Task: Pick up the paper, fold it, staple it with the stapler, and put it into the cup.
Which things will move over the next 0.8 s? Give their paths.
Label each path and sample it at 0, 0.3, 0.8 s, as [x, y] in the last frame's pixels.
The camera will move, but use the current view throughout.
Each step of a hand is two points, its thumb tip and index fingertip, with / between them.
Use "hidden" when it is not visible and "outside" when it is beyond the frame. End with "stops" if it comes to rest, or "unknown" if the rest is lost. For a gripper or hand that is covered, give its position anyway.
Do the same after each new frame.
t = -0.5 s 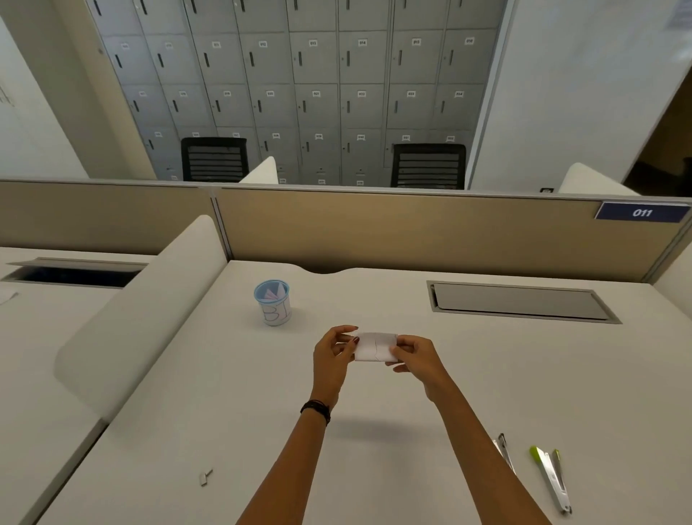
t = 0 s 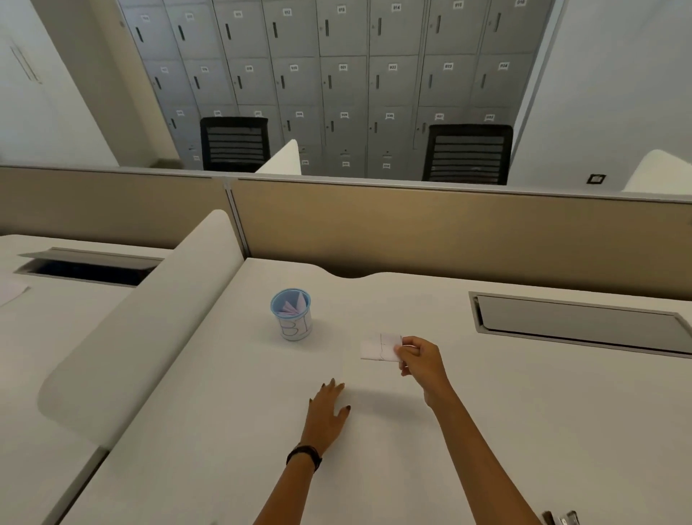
folded white paper: [382, 347] [341, 311] [292, 297]
left hand: [347, 403]/[340, 380] [340, 388]/[332, 362] [337, 383]/[331, 353]
right hand: [399, 350]/[395, 348] [358, 308]/[359, 306] [296, 288]/[302, 290]

